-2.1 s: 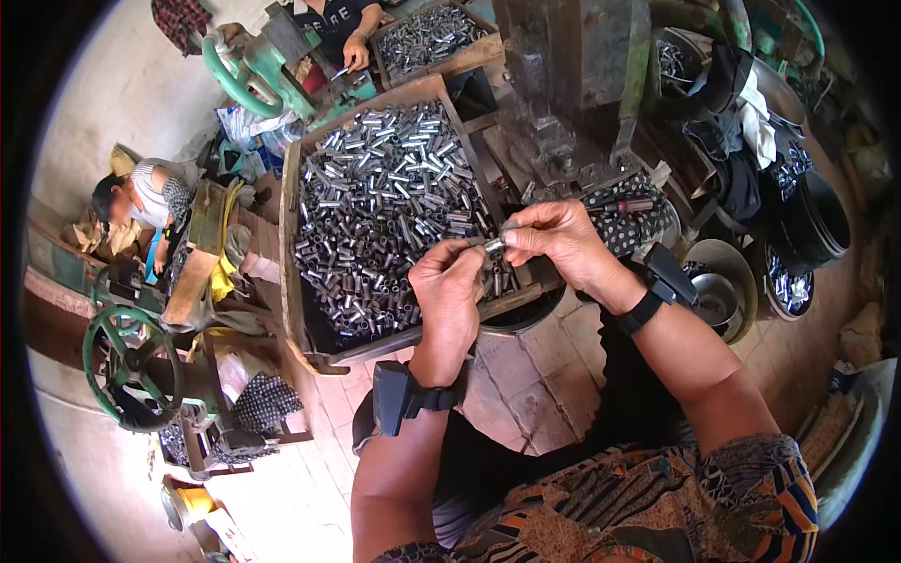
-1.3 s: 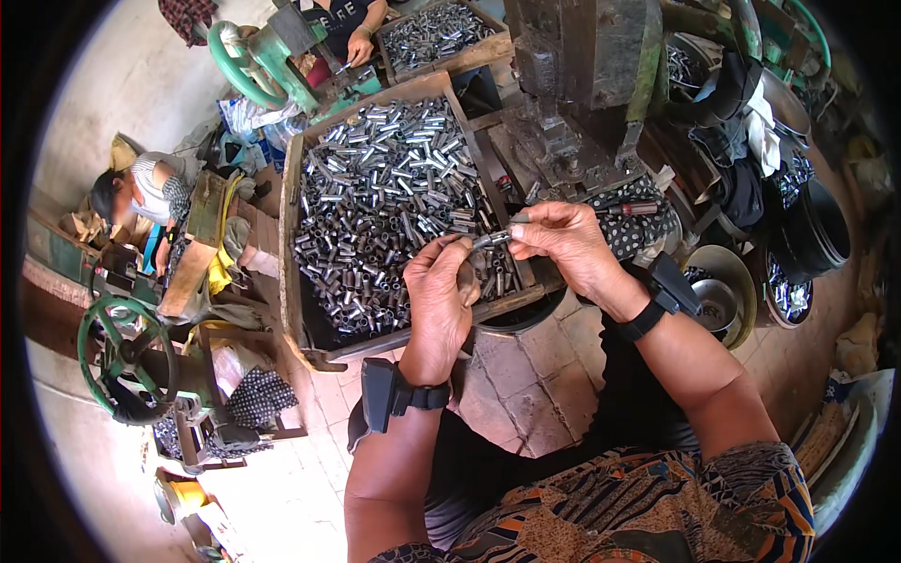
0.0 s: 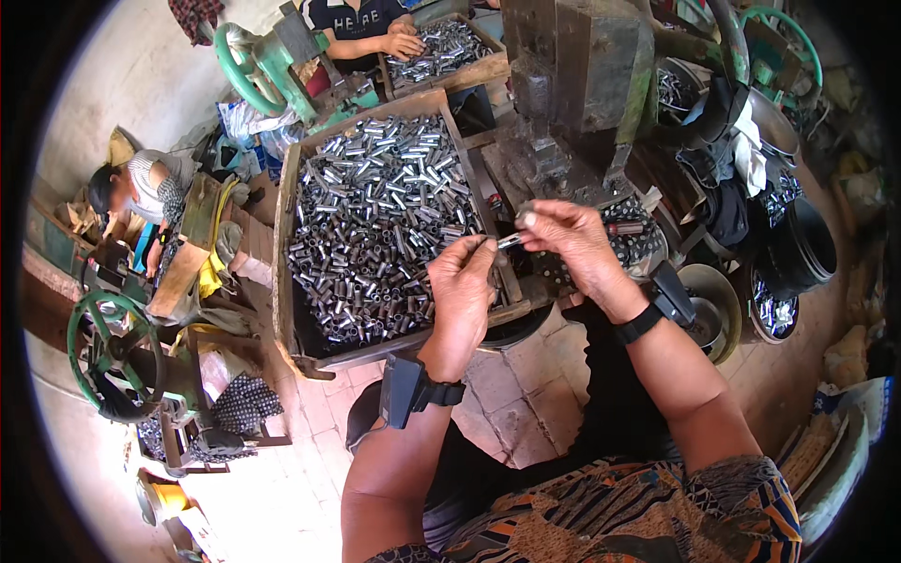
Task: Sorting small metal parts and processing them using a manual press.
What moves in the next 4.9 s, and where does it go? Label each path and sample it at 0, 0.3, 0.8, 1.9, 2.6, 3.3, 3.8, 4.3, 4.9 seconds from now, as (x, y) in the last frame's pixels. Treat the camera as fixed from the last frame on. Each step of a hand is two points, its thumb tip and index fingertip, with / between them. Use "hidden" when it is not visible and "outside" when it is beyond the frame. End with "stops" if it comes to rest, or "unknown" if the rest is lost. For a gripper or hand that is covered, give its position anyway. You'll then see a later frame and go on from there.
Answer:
press handwheel with black-wrapped rim: (732, 82) (732, 82) (731, 82) (734, 64) (734, 61) (731, 60) (728, 67) (728, 74) (728, 74)
small metal sleeve: (505, 242) (509, 229) (513, 198) (519, 158) (498, 205) (510, 160) (510, 165) (410, 246) hidden
left hand: (492, 242)/(495, 245) (498, 226)/(498, 226) (512, 192)/(511, 193) (522, 158)/(521, 158) (493, 198)/(495, 192) (517, 163)/(513, 152) (513, 169)/(508, 164) (426, 243)/(426, 237) (434, 269)/(438, 261)
right hand: (529, 225)/(525, 215) (675, 162)/(687, 132) (684, 116)/(692, 111) (695, 108)/(700, 102) (701, 97)/(699, 93) (707, 71)/(709, 69) (698, 101)/(699, 102) (676, 160)/(679, 144) (473, 235)/(466, 225)

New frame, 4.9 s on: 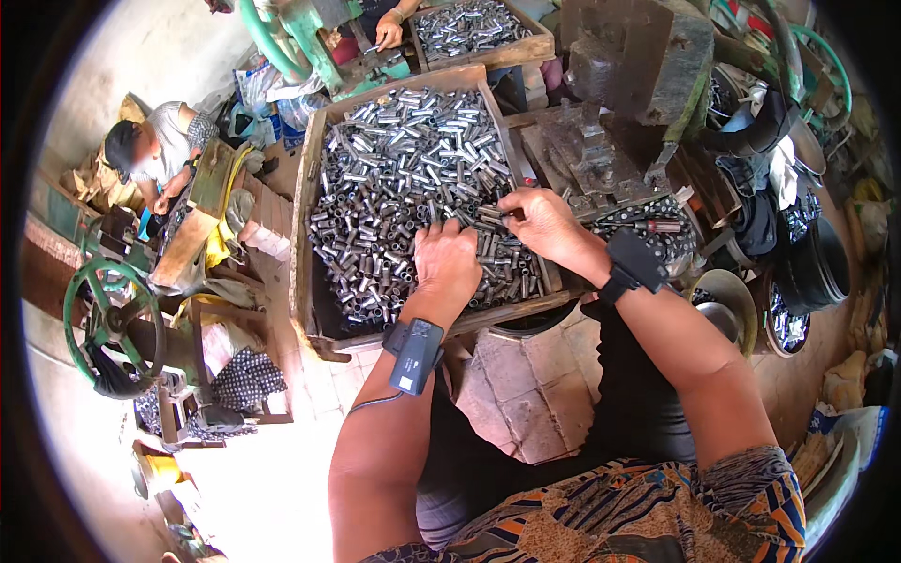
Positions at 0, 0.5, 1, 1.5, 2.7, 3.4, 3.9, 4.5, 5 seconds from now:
small metal sleeve: hidden hidden (475, 230) (475, 220) (501, 233) (438, 235) hidden hidden hidden
small metal insert: (496, 213) (492, 213) (499, 235) (505, 219) (514, 234) (518, 211) (510, 212) (500, 214) (502, 228)
small metal sleeve: hidden hidden hidden hidden hidden hidden hidden (461, 219) (480, 229)
left hand: (467, 250)/(472, 242) (470, 253)/(473, 241) (488, 235)/(485, 230) (480, 225)/(477, 217) (497, 233)/(498, 229) (416, 207)/(439, 214) (477, 230)/(466, 226) (470, 226)/(468, 223) (478, 233)/(476, 226)
right hand: (511, 217)/(505, 207) (507, 228)/(499, 213) (504, 251)/(490, 222) (515, 219)/(516, 213) (527, 228)/(521, 225) (521, 212)/(514, 201) (498, 218)/(495, 208) (506, 223)/(500, 212) (509, 236)/(504, 227)

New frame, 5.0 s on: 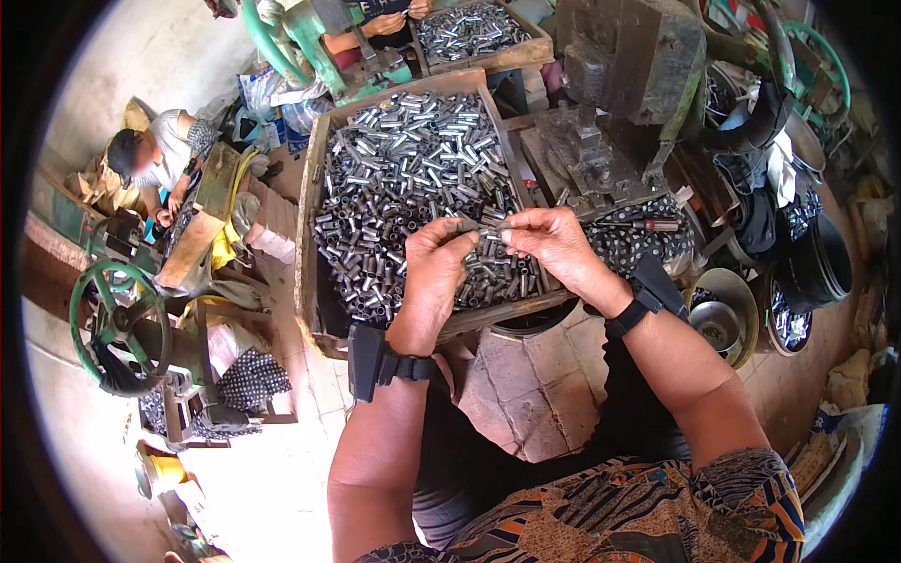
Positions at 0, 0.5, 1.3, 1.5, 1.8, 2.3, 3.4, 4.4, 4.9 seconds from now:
small metal insert: (498, 229) (503, 233) (519, 240) (519, 236) (519, 238) (532, 238) hidden hidden hidden
small metal sleeve: (477, 231) (489, 236) (508, 243) (507, 239) (508, 241) (523, 240) (542, 185) (555, 148) (541, 172)
left hand: (475, 235)/(474, 228) (486, 239)/(487, 233) (505, 246)/(506, 240) (500, 241)/(499, 229) (504, 241)/(507, 233) (512, 242)/(516, 238) (540, 182)/(542, 180) (559, 148)/(556, 146) (550, 177)/(543, 178)
right hand: (505, 237)/(501, 229) (511, 233)/(506, 225) (526, 233)/(522, 230) (529, 227)/(524, 226) (527, 232)/(523, 228) (537, 224)/(531, 215) (723, 124)/(729, 121) (729, 120)/(731, 119) (723, 125)/(726, 125)

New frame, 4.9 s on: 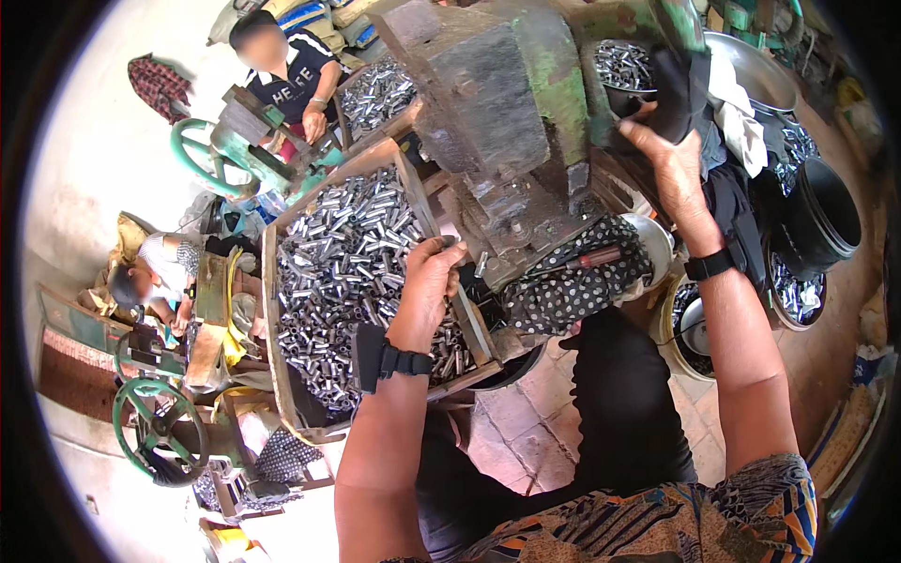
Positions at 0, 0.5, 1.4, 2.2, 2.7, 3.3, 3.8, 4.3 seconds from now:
press handwheel with black-wrapped rim: (681, 59) (674, 36) (672, 31) (671, 38) stops
small metal sleeve: (453, 242) (466, 219) (466, 210) hidden hidden hidden hidden hidden
left hand: (462, 245)/(459, 245) (456, 224)/(457, 216) (468, 214)/(460, 204) outside unknown
right hand: (632, 120)/(640, 116) (645, 46)/(646, 51) (644, 89)/(652, 87) (561, 358)/(561, 340) (555, 360)/(557, 343) (530, 364)/(533, 350) (494, 336)/(493, 325) (432, 293)/(428, 285)

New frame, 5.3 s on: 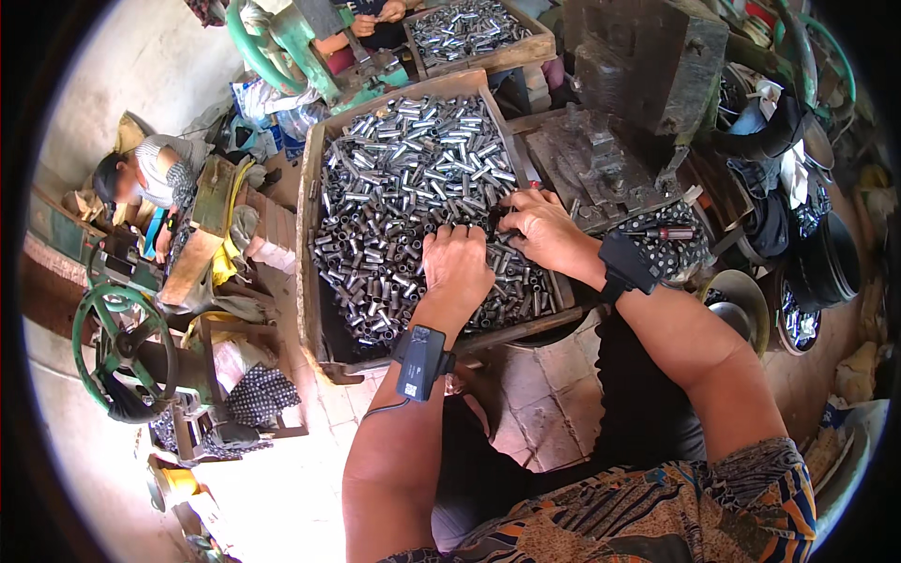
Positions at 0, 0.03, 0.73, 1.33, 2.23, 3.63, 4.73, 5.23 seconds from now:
small metal sleeve: hidden hidden (482, 239) (491, 252) (484, 255) (457, 251) hidden hidden
small metal insert: hidden hidden (513, 238) (506, 257) (502, 249) (508, 237) (540, 247) (541, 240)
left hand: (473, 259)/(474, 245) (475, 260)/(475, 246) (482, 256)/(480, 239) (495, 259)/(497, 248) (470, 252)/(473, 250) (430, 225)/(457, 241) (480, 258)/(485, 253) (494, 252)/(494, 246)
right hand: (517, 241)/(507, 230) (517, 241)/(507, 231) (521, 253)/(509, 227) (517, 266)/(500, 245) (514, 238)/(497, 227) (508, 237)/(509, 229) (546, 248)/(545, 232) (553, 240)/(552, 225)

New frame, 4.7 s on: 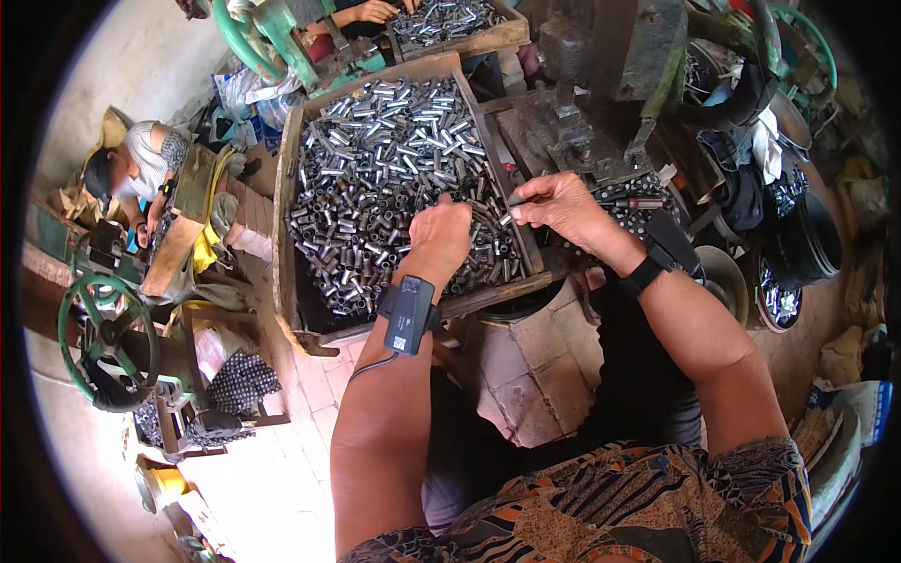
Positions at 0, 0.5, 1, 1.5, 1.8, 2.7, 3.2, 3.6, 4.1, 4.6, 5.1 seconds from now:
press handwheel with black-wrapped rim: (763, 65) (763, 65) (763, 65) (763, 65) (763, 65) (763, 65) (763, 65) (763, 65) (765, 72) (758, 41) (761, 46)
small metal insert: (508, 215) (509, 207) (480, 220) (485, 220) (486, 207) (486, 210) (504, 214) hidden hidden hidden hidden
small metal sleeve: hidden hidden (461, 207) (455, 213) (458, 211) (474, 212) (495, 215) (502, 203) (515, 185) (527, 133) (534, 130)
left hand: (452, 230)/(457, 226) (464, 223)/(465, 218) (465, 208)/(463, 204) (457, 215)/(453, 211) (458, 214)/(455, 210) (466, 212)/(462, 209) (490, 214)/(490, 213) (496, 199)/(494, 195) (507, 183)/(507, 176) (528, 135)/(526, 130) (536, 130)/(529, 123)
right hand: (514, 216)/(514, 201) (520, 207)/(519, 193) (489, 228)/(481, 207) (491, 219)/(481, 186) (495, 198)/(492, 183) (498, 199)/(496, 199) (512, 205)/(508, 204) (640, 143)/(639, 129) (733, 99)/(747, 85) (729, 80)/(730, 78) (737, 59)/(736, 58)

